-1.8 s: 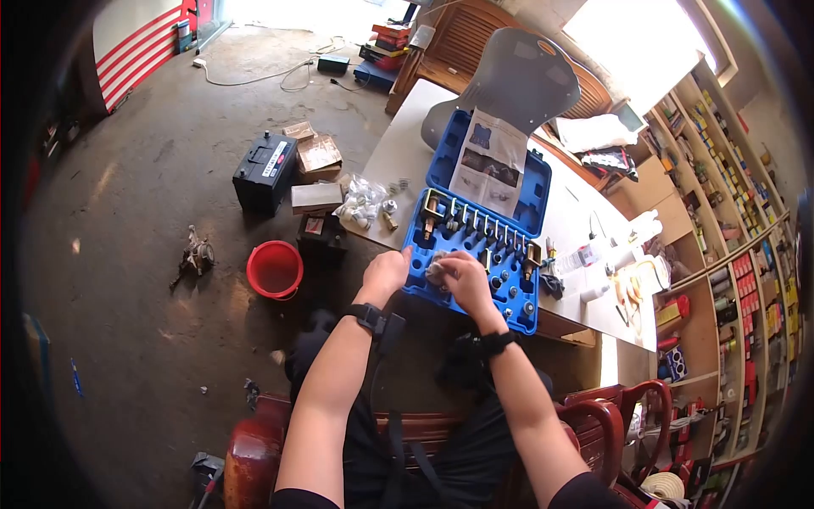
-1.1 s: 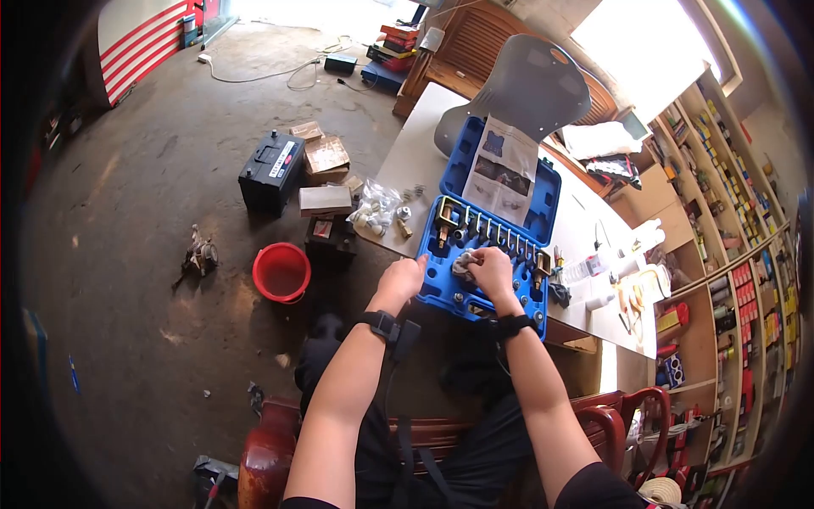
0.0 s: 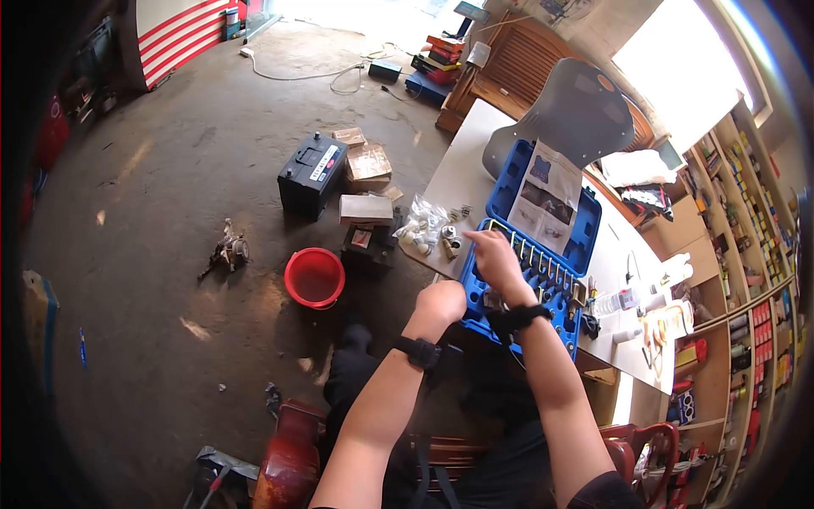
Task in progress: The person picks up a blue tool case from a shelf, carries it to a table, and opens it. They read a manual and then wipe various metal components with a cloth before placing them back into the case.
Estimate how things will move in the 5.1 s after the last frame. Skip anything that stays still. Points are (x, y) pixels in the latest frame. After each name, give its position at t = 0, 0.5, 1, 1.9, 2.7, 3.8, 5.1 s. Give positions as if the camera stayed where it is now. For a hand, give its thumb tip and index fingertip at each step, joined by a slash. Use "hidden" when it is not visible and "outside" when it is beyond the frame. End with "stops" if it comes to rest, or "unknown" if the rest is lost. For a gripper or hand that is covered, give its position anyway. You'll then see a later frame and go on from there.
grey-white wiping cloth: hidden (481, 275) (465, 332) (513, 366) (510, 344) (510, 327) (520, 351)
small silver metal fitting: (497, 325) (497, 325) (497, 325) (497, 325) (497, 325) hidden (513, 304)
left hand: (461, 294)/(451, 303) (455, 300)/(451, 305) (451, 300)/(456, 301) (471, 297)/(452, 296) (471, 301)/(453, 300) (498, 327)/(503, 319) (513, 303)/(508, 301)
right hand: (480, 249)/(470, 237) (487, 283)/(494, 275) (481, 327)/(475, 317) (530, 373)/(534, 361) (515, 351)/(519, 343) (520, 330)/(521, 323) (528, 350)/(526, 346)

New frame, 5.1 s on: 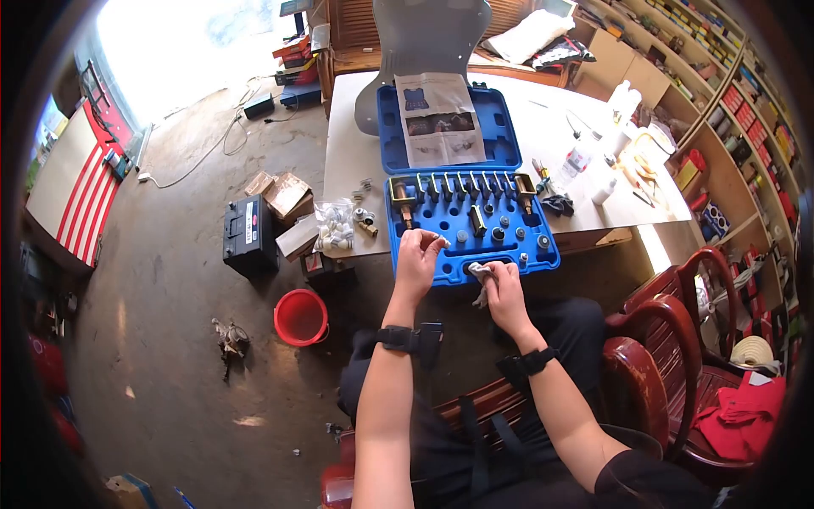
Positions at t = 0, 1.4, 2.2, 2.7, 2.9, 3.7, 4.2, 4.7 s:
grey-white wiping cloth: (481, 280) (435, 261) (450, 255) (455, 254) (461, 260) (503, 304) (475, 314) (442, 306)
small silver metal fitting: (444, 242) (387, 234) (430, 234) (440, 245) (447, 250) (444, 258) (449, 265) (448, 265)
left hand: (442, 242)/(438, 243) (379, 235)/(381, 232) (421, 236)/(431, 225) (438, 251)/(441, 235) (446, 260)/(448, 242) (447, 262)/(444, 252) (448, 268)/(447, 259) (440, 264)/(441, 255)
right hand: (487, 275)/(484, 271) (433, 252)/(426, 243) (475, 250)/(466, 233) (453, 262)/(461, 230) (454, 261)/(462, 244) (507, 282)/(505, 284) (476, 286)/(471, 292) (448, 260)/(438, 271)

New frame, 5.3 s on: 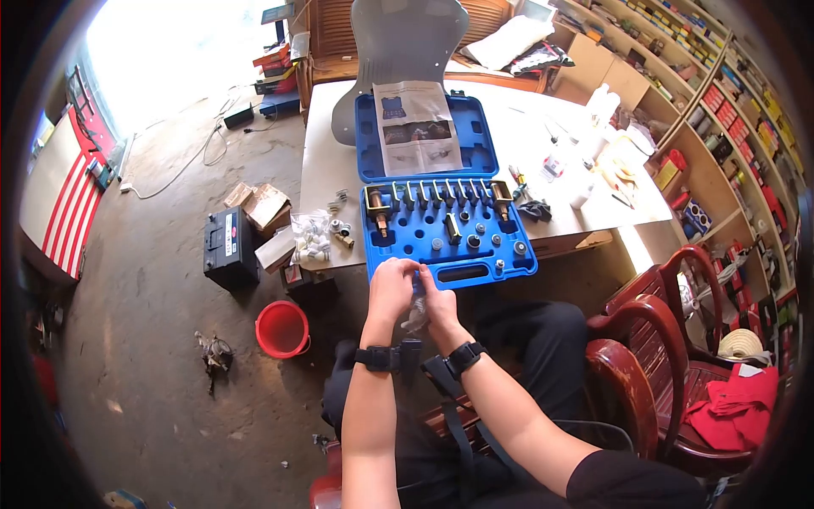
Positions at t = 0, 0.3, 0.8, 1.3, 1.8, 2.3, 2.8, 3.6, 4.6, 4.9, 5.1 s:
grey-white wiping cloth: (416, 312) (417, 315) (436, 322) (428, 255) (432, 258) (519, 249) (514, 252) (493, 280) (505, 293) (512, 290) (516, 285)
left hand: (410, 273)/(415, 267) (397, 267)/(398, 258) (406, 271)/(403, 256) (407, 270)/(402, 257) (409, 267)/(403, 254) (478, 279)/(479, 263) stops
right hand: (422, 271)/(417, 282) (427, 270)/(414, 276) (438, 285)/(437, 295) (431, 266)/(426, 255) (447, 271)/(448, 259) (521, 256)/(523, 250) (515, 265)/(514, 260) (494, 266)/(494, 261) (524, 277)/(520, 271) (532, 261)/(528, 256) (529, 265)/(522, 260)

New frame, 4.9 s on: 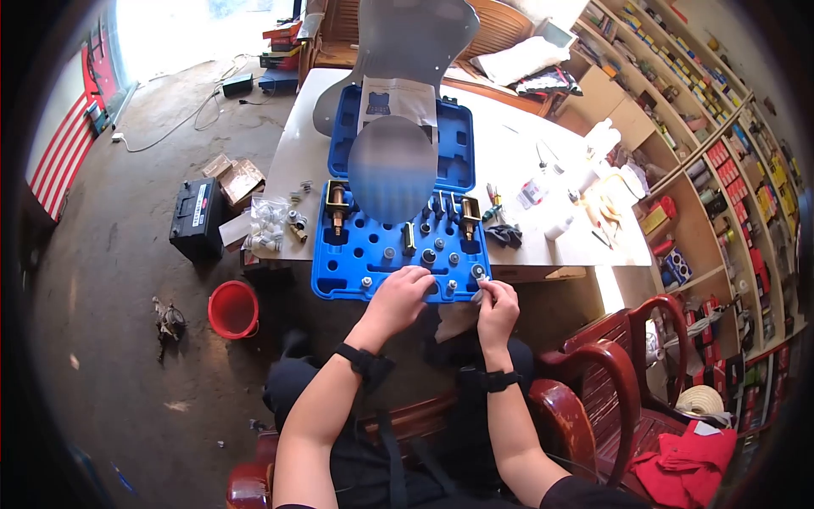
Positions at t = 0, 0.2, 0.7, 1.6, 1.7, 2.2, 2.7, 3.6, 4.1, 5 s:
grey-white wiping cloth: (460, 316) (466, 311) (472, 306) (474, 301) (472, 311) (480, 299) (431, 287) (429, 287) (428, 284) (482, 270)
round metal plug with black rubber face: (477, 271) (477, 271) (477, 271) (477, 271) (477, 271) (491, 263) (426, 254) (419, 274) (416, 268) (428, 286)
left hand: (423, 301)/(433, 279) (422, 303)/(433, 281) (422, 303)/(434, 280) (423, 305)/(433, 283) (423, 304)/(433, 283) (428, 301)/(433, 281) (425, 264)/(431, 265) (413, 258)/(419, 284) (405, 254)/(420, 278) (424, 268)/(424, 293)
right hand: (487, 289)/(483, 284) (483, 293)/(476, 285) (493, 280)/(490, 272) (482, 283)/(479, 275) (487, 284)/(487, 274) (495, 264)/(488, 264) (426, 265)/(426, 249) (429, 273)/(430, 267) (431, 271)/(432, 269) (500, 239)/(501, 240)

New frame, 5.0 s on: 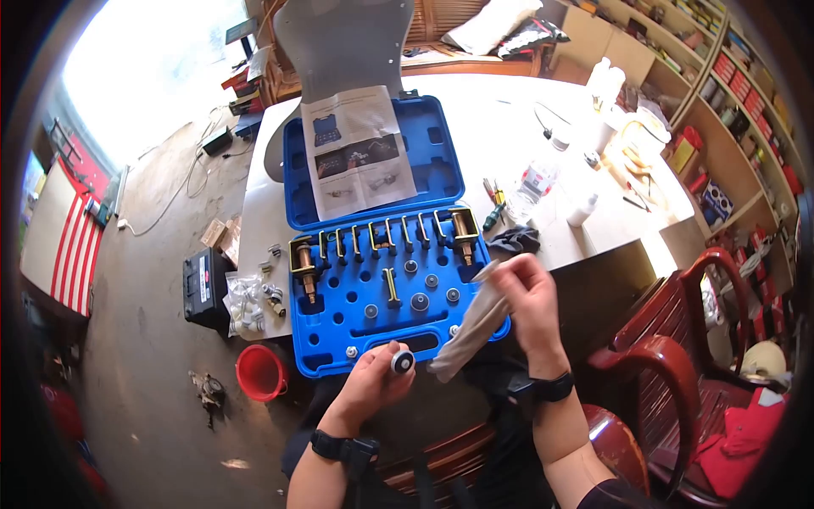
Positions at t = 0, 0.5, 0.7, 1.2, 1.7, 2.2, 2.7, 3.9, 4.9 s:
grey-white wiping cloth: (473, 324) (473, 328) (476, 321) (484, 321) (488, 316) (492, 323) (494, 318) (489, 327) hidden
round metal plug with black rubber face: (403, 363) (414, 347) (415, 346) (416, 346) (417, 346) (415, 341) stops
left hand: (395, 341)/(403, 370) (404, 335)/(411, 358) (405, 334)/(416, 355) (405, 334)/(415, 355) (413, 332)/(419, 355) (412, 329)/(422, 351) stops
right hand: (491, 278)/(493, 276) (475, 314)/(474, 306) (483, 289)/(482, 285) (505, 261)/(507, 255) (473, 271)/(492, 262) (467, 273)/(491, 258) (475, 272)/(494, 266) (476, 265)/(487, 262) (483, 289)/(471, 278)

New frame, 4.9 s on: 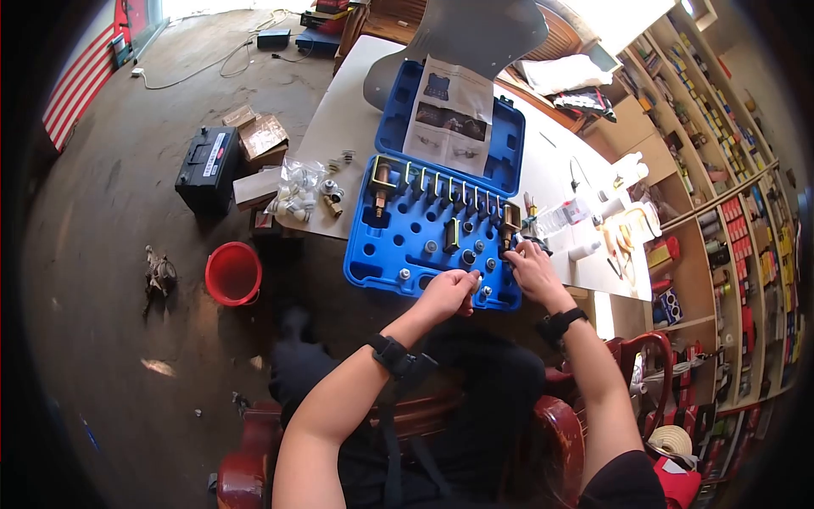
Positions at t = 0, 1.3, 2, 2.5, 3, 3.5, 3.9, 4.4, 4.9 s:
grey-white wiping cloth: hidden (530, 271) (515, 315) (503, 317) (479, 314) (470, 334) (471, 336) (409, 260) (490, 259)
round metal plug with black rubber face: (477, 279) (474, 274) (477, 275) (478, 276) (482, 287) (496, 306) (496, 306) (380, 194) (446, 243)
left hand: (477, 271)/(471, 293) (474, 266)/(473, 289) (476, 268)/(469, 291) (477, 267)/(472, 291) (472, 269)/(483, 293) (493, 285)/(493, 313) (493, 286)/(489, 317) (369, 188)/(391, 218) (432, 223)/(445, 257)
right hand: (516, 268)/(510, 257) (531, 253)/(525, 250) (531, 298)/(534, 295) (513, 310)/(517, 303) (473, 327)/(485, 313) (489, 312)/(509, 286) (493, 315)/(497, 292) (435, 281)/(434, 262) (497, 254)/(481, 245)

